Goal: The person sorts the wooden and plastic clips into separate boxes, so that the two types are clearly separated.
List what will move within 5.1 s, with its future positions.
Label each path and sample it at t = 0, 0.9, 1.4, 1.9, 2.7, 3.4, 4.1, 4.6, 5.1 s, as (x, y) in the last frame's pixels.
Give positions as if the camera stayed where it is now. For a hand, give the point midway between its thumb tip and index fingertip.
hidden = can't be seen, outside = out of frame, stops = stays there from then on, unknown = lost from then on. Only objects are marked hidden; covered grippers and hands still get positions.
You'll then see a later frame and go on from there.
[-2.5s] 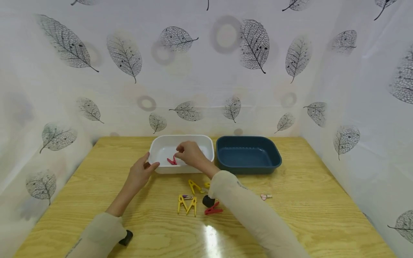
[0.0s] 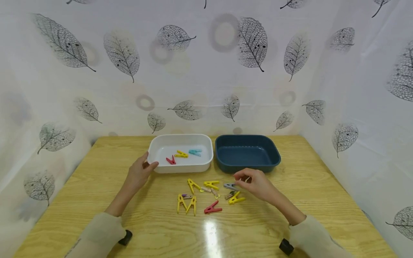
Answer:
yellow plastic clip: (236, 199) (236, 199) (234, 200) (234, 202) (235, 201) (230, 187) (225, 172) (221, 166) (216, 162)
right hand: (235, 182) (239, 194) (238, 197) (238, 201) (239, 201) (235, 187) (231, 175) (226, 169) (221, 164)

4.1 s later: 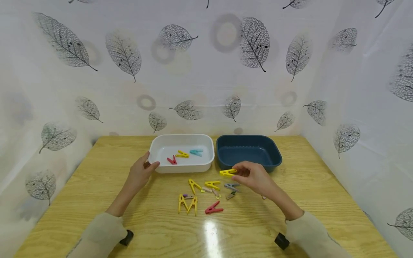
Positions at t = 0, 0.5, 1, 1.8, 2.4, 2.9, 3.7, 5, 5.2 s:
yellow plastic clip: (227, 173) (223, 167) (218, 162) (204, 153) (196, 147) (190, 145) (185, 146) (181, 162) (181, 162)
right hand: (233, 175) (227, 169) (222, 164) (207, 155) (198, 149) (192, 147) (187, 148) (208, 156) (215, 161)

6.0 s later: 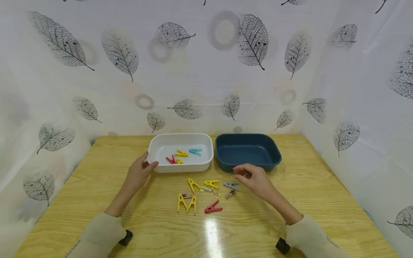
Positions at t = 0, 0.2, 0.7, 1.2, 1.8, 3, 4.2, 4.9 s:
gray plastic clip: (230, 186) (230, 186) (230, 186) (230, 186) (231, 185) (232, 183) (222, 173) (214, 164)
right hand: (234, 175) (236, 177) (240, 182) (239, 185) (236, 187) (237, 185) (228, 176) (219, 167)

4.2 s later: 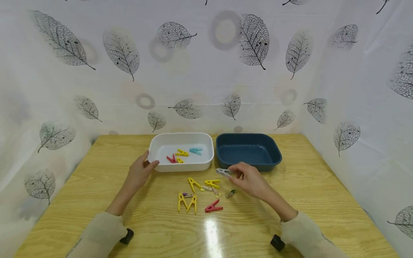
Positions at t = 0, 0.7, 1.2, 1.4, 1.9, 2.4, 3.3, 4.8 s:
gray plastic clip: (223, 172) (215, 163) (208, 154) (205, 150) (194, 146) (190, 144) (189, 144) (188, 161)
right hand: (228, 176) (219, 167) (211, 157) (208, 153) (198, 149) (193, 145) (191, 145) (213, 167)

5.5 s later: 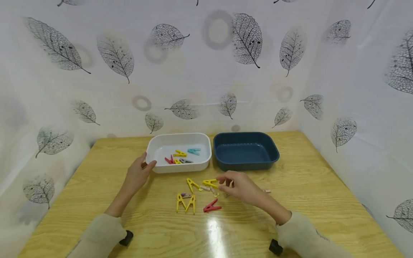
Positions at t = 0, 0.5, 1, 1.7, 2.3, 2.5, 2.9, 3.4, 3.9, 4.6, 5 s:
red plastic clip: (211, 208) (211, 208) (211, 208) (211, 207) (210, 208) (210, 208) (210, 206) (208, 199) (206, 187) (203, 171) (201, 165)
right hand: (217, 185) (218, 195) (216, 202) (213, 206) (213, 208) (213, 209) (213, 208) (212, 202) (210, 190) (207, 174) (204, 169)

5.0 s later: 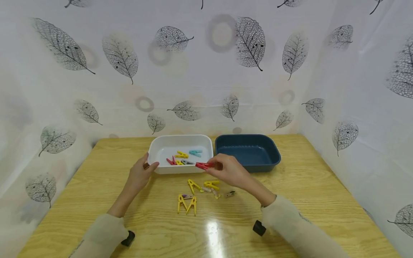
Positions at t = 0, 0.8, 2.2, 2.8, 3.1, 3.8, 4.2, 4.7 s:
red plastic clip: (203, 166) (197, 153) (195, 144) (195, 145) (198, 160) stops
right hand: (206, 170) (200, 156) (196, 146) (195, 147) (195, 147) (198, 150) (203, 153) (208, 162)

